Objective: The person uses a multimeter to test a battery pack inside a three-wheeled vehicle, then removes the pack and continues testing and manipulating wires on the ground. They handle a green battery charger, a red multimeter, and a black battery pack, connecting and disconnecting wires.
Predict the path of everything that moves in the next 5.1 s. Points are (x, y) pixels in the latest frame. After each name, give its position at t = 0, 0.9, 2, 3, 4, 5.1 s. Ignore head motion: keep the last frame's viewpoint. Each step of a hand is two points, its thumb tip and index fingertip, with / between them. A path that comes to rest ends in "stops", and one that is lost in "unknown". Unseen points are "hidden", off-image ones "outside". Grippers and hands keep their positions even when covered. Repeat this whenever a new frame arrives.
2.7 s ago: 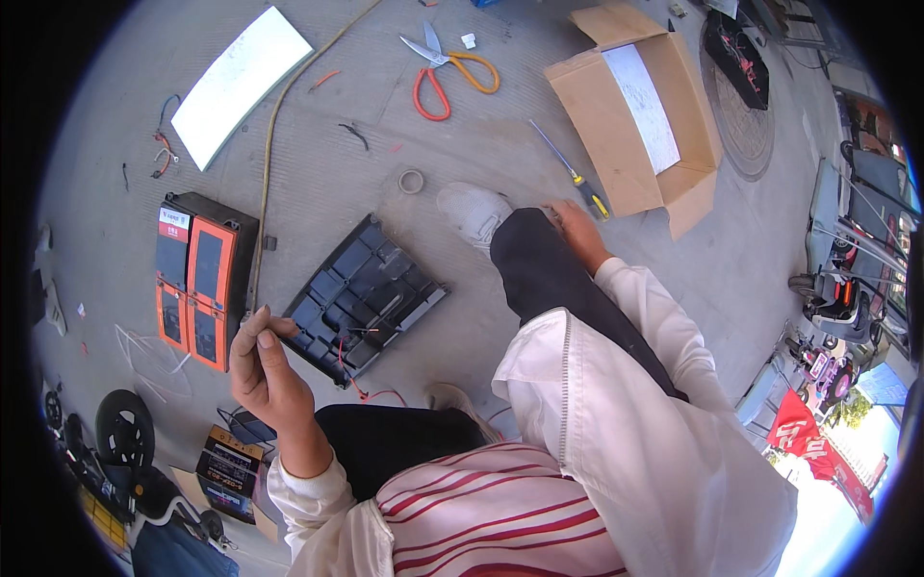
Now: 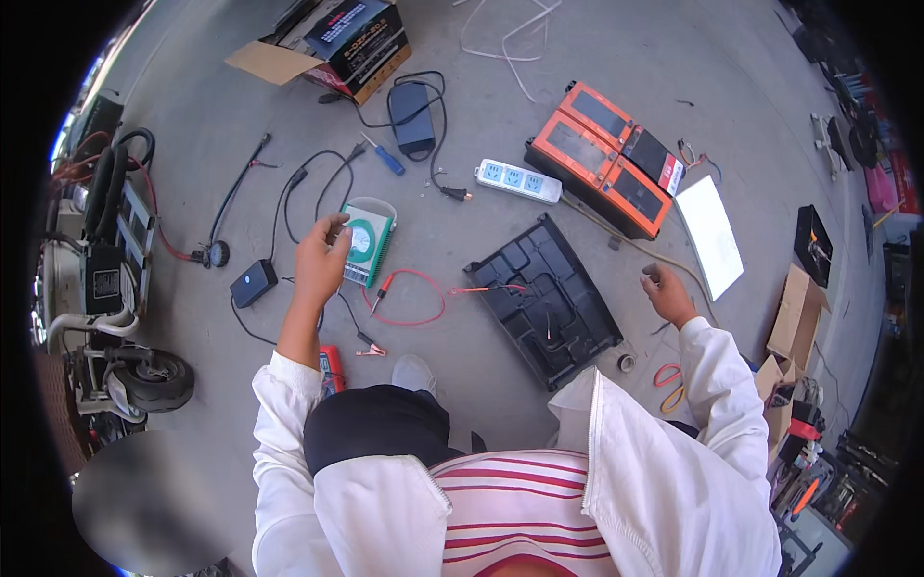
left hand: (342, 226)/(340, 215) (525, 314)/(529, 305) (525, 281)/(528, 284) (541, 321)/(546, 310) (539, 309)/(540, 304) (548, 302)/(552, 296)
right hand: (641, 279)/(645, 272) (625, 352)/(634, 351) (673, 312)/(684, 305) (652, 320)/(659, 309) (596, 339)/(601, 336) (625, 336)/(627, 328)

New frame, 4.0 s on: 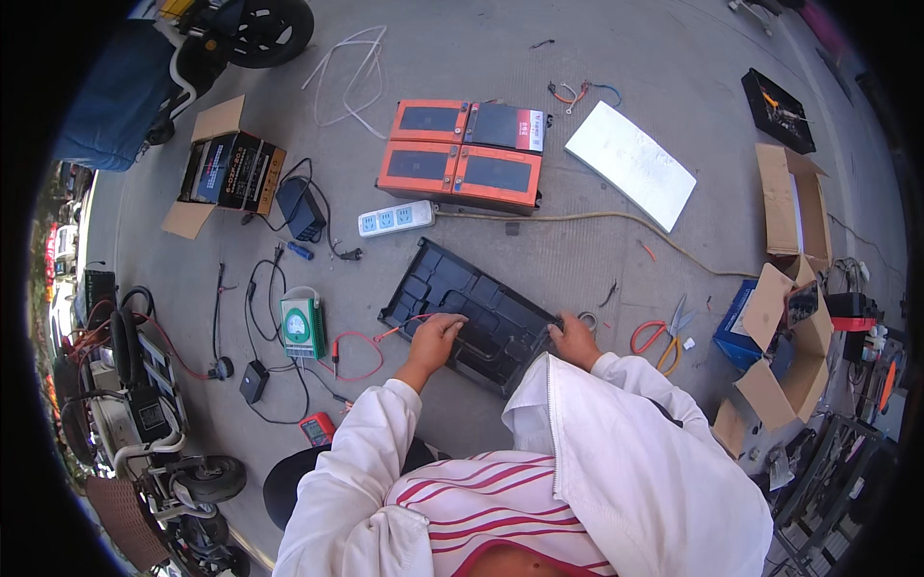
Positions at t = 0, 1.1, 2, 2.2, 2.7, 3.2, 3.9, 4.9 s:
left hand: (460, 324)/(463, 319) (467, 315)/(470, 307) (462, 317)/(466, 308) (462, 320)/(460, 309) (486, 354)/(465, 321) (503, 387)/(502, 370) (498, 388)/(499, 369) (473, 323)/(461, 304)
right hand: (550, 327)/(558, 321) (588, 311)/(589, 300) (579, 322)/(581, 313) (579, 324)/(582, 314) (580, 321)/(582, 312) (563, 346)/(566, 348) (591, 334)/(599, 316) (592, 318)/(595, 311)

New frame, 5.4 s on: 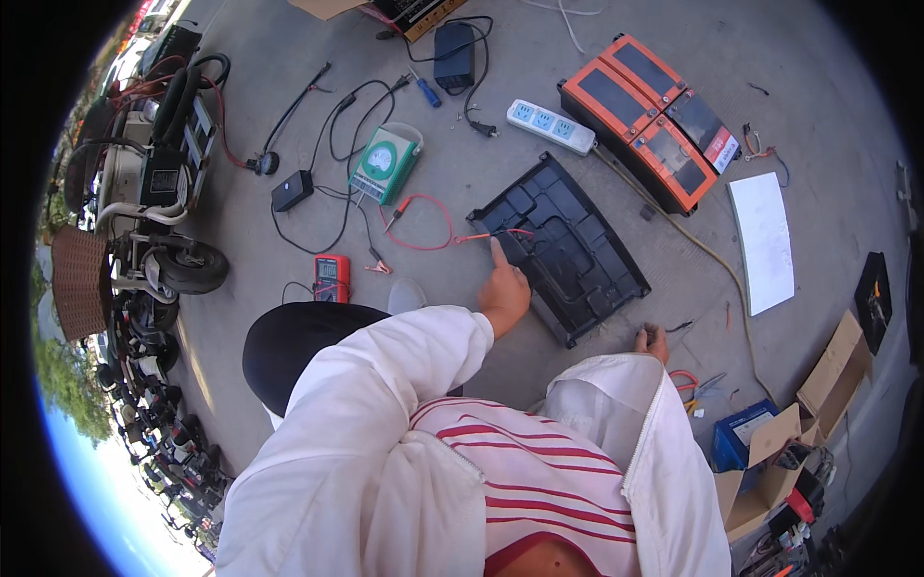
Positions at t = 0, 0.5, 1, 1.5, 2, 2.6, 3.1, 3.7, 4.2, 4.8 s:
left hand: (520, 273)/(492, 238) (551, 301)/(559, 260) (567, 269)/(571, 254) (598, 275)/(601, 264) (614, 307)/(622, 300) (601, 368)/(607, 358) (586, 408)/(594, 405) (615, 406)/(627, 402) (622, 410)/(636, 407) (505, 124)/(517, 90)
right hand: (643, 330)/(647, 325) (645, 329)/(648, 326) (627, 334)/(632, 328) (625, 370)/(628, 366) (554, 431)/(556, 435) (519, 416)/(531, 425) (474, 401)/(489, 417) (564, 489)/(572, 495) outside (625, 524)/(636, 513)

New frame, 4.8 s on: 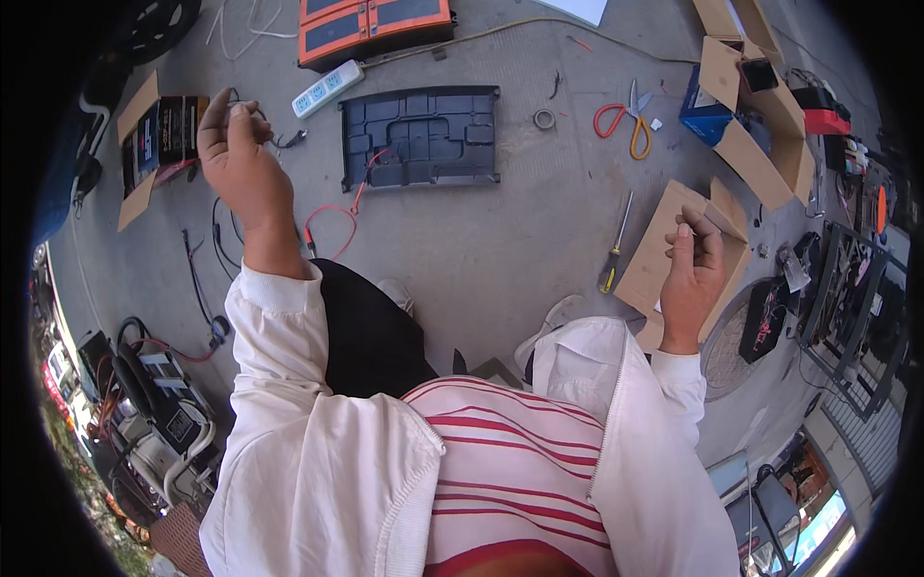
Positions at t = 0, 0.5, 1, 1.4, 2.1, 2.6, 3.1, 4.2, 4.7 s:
short red and black wire piece: (196, 247) (196, 247) (196, 247) (196, 247) (196, 247) (196, 247) (207, 258) (167, 200) (203, 115)
left hand: (243, 107)/(235, 92) (236, 526)/(211, 506) (304, 573)/(279, 563) (306, 390)/(297, 395) (294, 354)/(284, 371) (218, 261)/(211, 255) (212, 253)/(212, 248) (160, 196)/(167, 180) (197, 129)/(213, 108)
right hand: (676, 229)/(675, 214) (496, 161)/(488, 148) (407, 222)/(405, 215) (445, 196)/(445, 193) (442, 178)/(438, 179) (541, 128)/(537, 131) (486, 115)/(487, 120) (205, 146)/(196, 129) (201, 67)/(207, 81)

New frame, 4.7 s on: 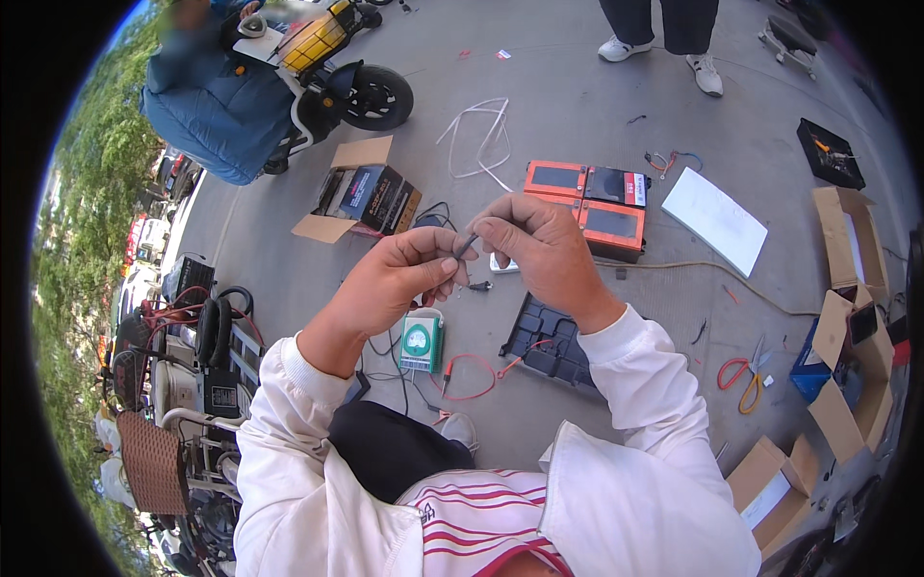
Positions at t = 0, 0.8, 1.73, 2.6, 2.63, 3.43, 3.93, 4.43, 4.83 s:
short red and black wire piece: (459, 257) (450, 254) (506, 319) (572, 353) stops
left hand: (450, 264)/(466, 255) (413, 221)/(427, 216) (508, 323)/(514, 328) (570, 361)/(577, 360) (570, 359)/(578, 357) (571, 354)/(571, 362) (568, 350)/(566, 357) (567, 352)/(571, 351) (569, 359)/(571, 355)
right hand: (479, 225)/(475, 235) (469, 280)/(450, 286) (551, 310)/(562, 306) (580, 355)/(584, 355) (579, 355)/(584, 355) (578, 358)/(583, 355) (582, 358)/(573, 348) (580, 356)/(575, 351) (574, 354)/(576, 360)

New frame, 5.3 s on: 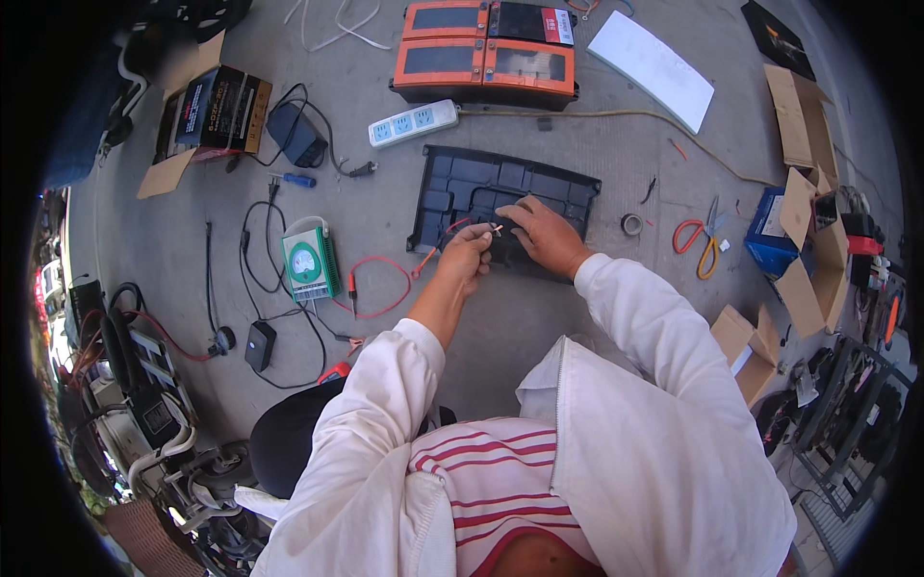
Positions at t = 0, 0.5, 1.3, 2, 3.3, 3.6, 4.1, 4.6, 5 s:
right hand: (516, 231)/(508, 212) (500, 235)/(504, 232) (497, 233)/(503, 224) (499, 227)/(500, 224) (497, 240)/(503, 237) (495, 226)/(496, 242) (502, 232)/(502, 221) (494, 233)/(499, 231) (503, 216)/(505, 235)

